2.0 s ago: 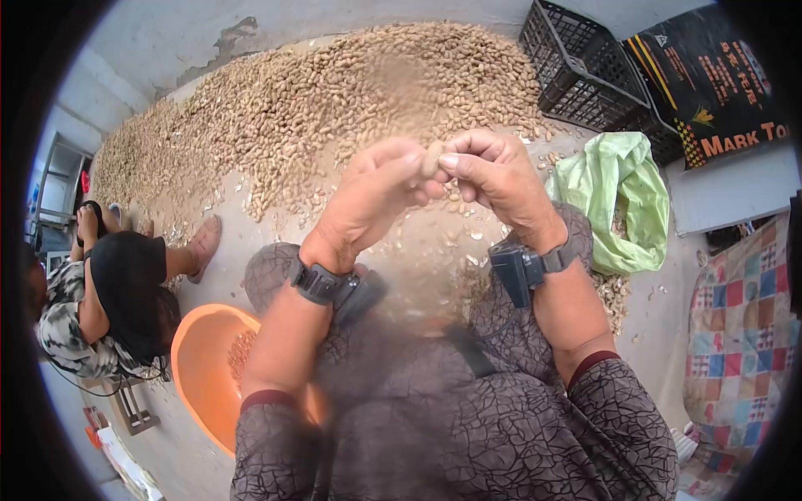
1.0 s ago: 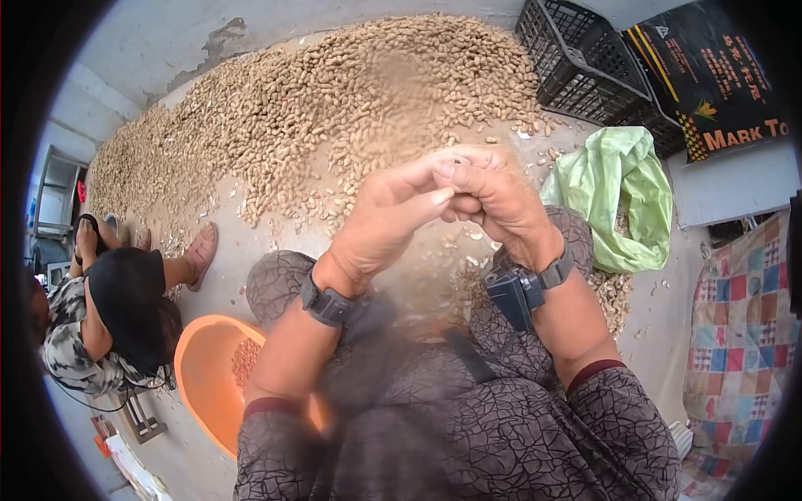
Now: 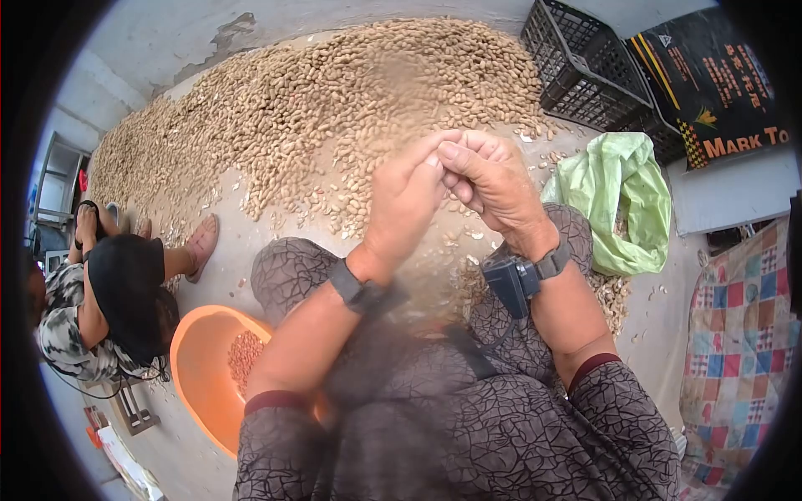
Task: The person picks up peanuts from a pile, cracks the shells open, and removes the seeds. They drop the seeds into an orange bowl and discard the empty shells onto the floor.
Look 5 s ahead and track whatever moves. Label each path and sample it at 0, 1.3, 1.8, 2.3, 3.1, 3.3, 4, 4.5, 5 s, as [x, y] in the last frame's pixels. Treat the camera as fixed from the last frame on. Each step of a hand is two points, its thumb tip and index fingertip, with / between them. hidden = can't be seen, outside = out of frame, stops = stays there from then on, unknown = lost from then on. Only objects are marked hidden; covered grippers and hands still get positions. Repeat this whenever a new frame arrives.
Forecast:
peanut pod: hidden [452, 142] [439, 151] [447, 150] [436, 151] [431, 158] [443, 154] [442, 159] [450, 168]
left hand: [435, 161]/[460, 143] [444, 144]/[442, 157] [427, 149]/[438, 168] [447, 153]/[452, 167] [423, 138]/[434, 160] [417, 140]/[428, 159] [428, 151]/[435, 159] [426, 148]/[434, 154] [433, 161]/[441, 168]
right hand: [448, 145]/[439, 159] [457, 144]/[453, 161] [447, 151]/[443, 160] [458, 148]/[457, 168] [445, 161]/[449, 161] [433, 170]/[440, 167] [460, 149]/[453, 154] [450, 145]/[447, 156] [441, 163]/[450, 179]

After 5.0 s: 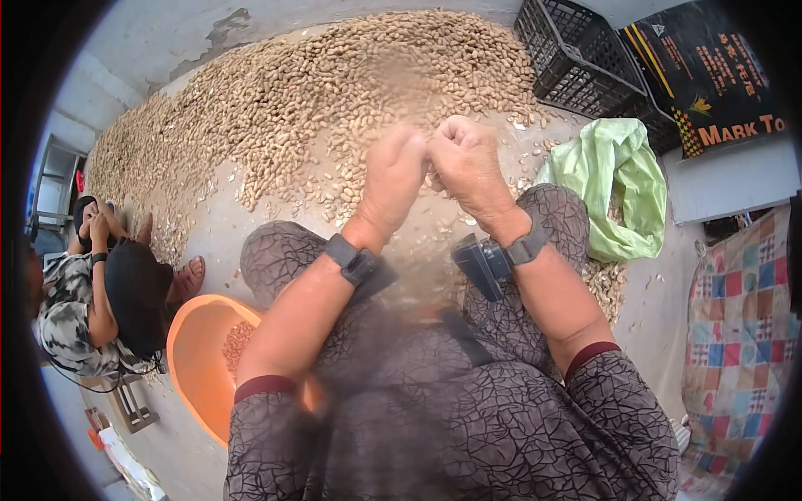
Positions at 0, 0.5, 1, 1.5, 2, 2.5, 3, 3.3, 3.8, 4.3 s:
peanut pod: [436, 142] [444, 151] [446, 155] [457, 182] hidden hidden hidden hidden hidden hidden
left hand: [419, 137]/[427, 144] [417, 131]/[426, 136] [402, 119]/[425, 129] [375, 112]/[423, 134] [447, 162]/[460, 142] [452, 172]/[450, 167] [413, 135]/[423, 130] [420, 143]/[436, 133] [444, 166]/[471, 140] [443, 165]/[464, 139]
right hand: [426, 138]/[436, 153] [449, 140]/[448, 149] [450, 135]/[439, 133] [456, 165]/[457, 180] [478, 100]/[459, 143] [445, 112]/[430, 149] [439, 137]/[435, 139] [431, 138]/[421, 132] [438, 143]/[420, 147] [439, 138]/[423, 145]

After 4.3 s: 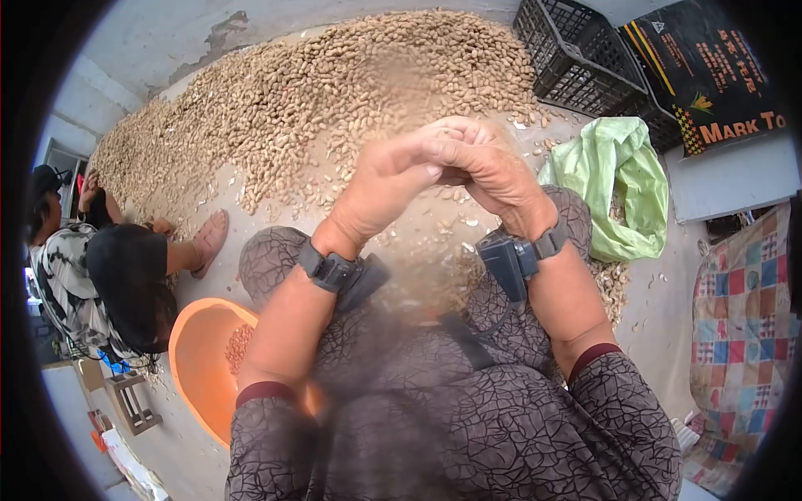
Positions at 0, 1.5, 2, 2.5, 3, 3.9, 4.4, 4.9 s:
left hand: [440, 168]/[461, 141] [409, 122]/[423, 120] [415, 135]/[434, 134] [411, 140]/[417, 121] [411, 125]/[425, 127] [407, 133]/[412, 142] [410, 142]/[420, 164] [401, 140]/[415, 144]
right hand: [435, 141]/[419, 147] [426, 133]/[421, 137] [418, 121]/[420, 143] [419, 127]/[413, 137] [427, 125]/[426, 144] [430, 134]/[424, 140] [432, 133]/[429, 144] [415, 145]/[423, 140]

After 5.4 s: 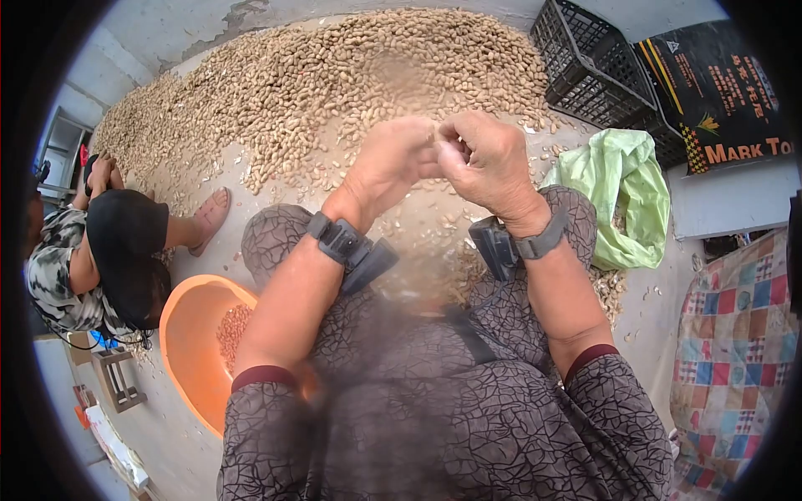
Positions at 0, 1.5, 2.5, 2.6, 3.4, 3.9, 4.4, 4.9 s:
peanut pod: [437, 130] [441, 129] [454, 142] [455, 140] [456, 136] [444, 153] [423, 159] [377, 168]
left hand: [431, 128]/[440, 129] [426, 128]/[438, 125] [445, 140]/[443, 142] [445, 139]/[444, 143] [437, 149]/[438, 160] [437, 148]/[445, 155] [426, 167]/[433, 171] [380, 170]/[397, 175]
right hand: [449, 143]/[456, 140] [458, 130]/[462, 136] [449, 158]/[460, 168] [451, 157]/[460, 167] [464, 140]/[460, 136] [448, 159]/[458, 161] [436, 166]/[445, 167] [387, 180]/[394, 174]

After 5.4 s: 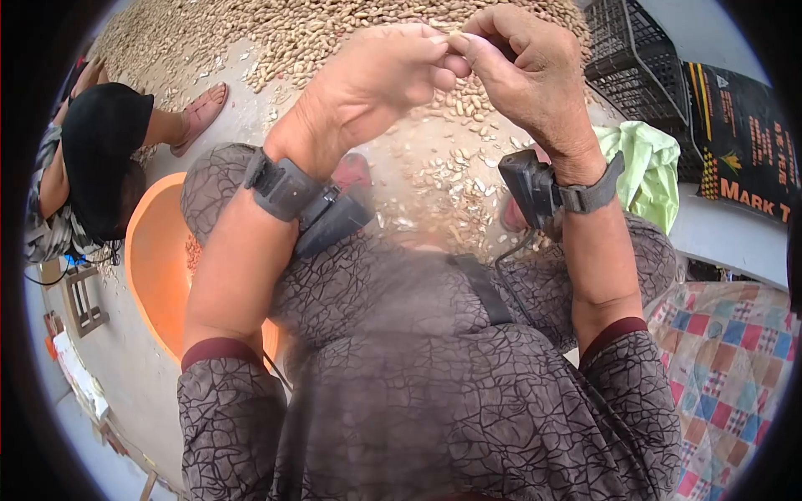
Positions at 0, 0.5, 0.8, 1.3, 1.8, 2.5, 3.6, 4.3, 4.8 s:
peanut pod: [450, 38] [444, 51] [455, 53] [463, 64] [483, 61] [496, 66] hidden hidden hidden
left hand: [443, 39]/[457, 46] [444, 54]/[449, 58] [460, 74]/[457, 71] [474, 86]/[455, 90] [456, 58]/[471, 62] [495, 58]/[495, 64] [475, 28]/[489, 41] [476, 12]/[485, 28] [475, 9]/[477, 24]
right hand: [470, 35]/[483, 45] [453, 50]/[453, 48] [462, 54]/[466, 65] [471, 65]/[474, 79] [492, 56]/[486, 63] [503, 69]/[496, 63] [514, 117]/[513, 124] [480, 125]/[486, 129] [478, 132]/[485, 134]

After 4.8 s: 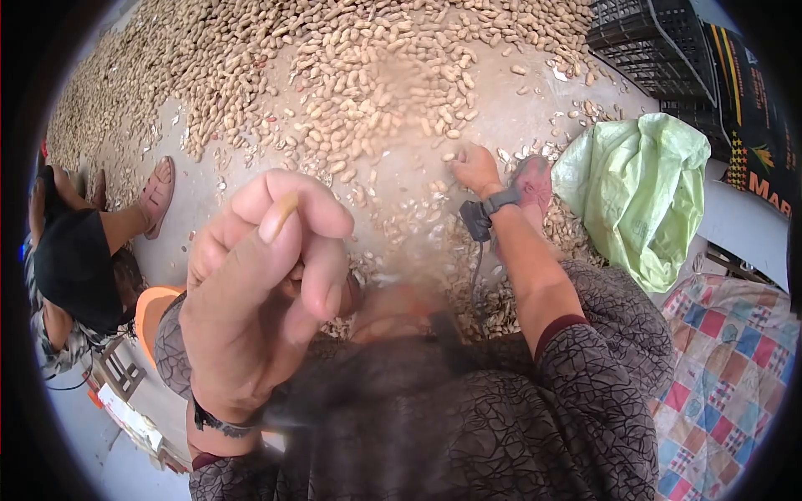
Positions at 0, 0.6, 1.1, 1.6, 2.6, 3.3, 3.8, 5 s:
handful of peanut pods: hidden hidden [471, 145] [468, 153] [461, 175] [418, 172] [420, 155] hidden
left hand: [290, 200]/[321, 214] [266, 194]/[306, 214] [239, 203]/[282, 216] [205, 232]/[255, 241] [108, 390]/[130, 385] [102, 363]/[120, 361] [94, 363]/[114, 365] [84, 327]/[99, 327]
right hand: [454, 156]/[462, 157] [446, 160]/[455, 161] [466, 133]/[464, 137] [449, 147]/[459, 145] [462, 171]/[452, 159] [421, 161]/[415, 157] [421, 143]/[416, 141] [416, 126]/[426, 129]

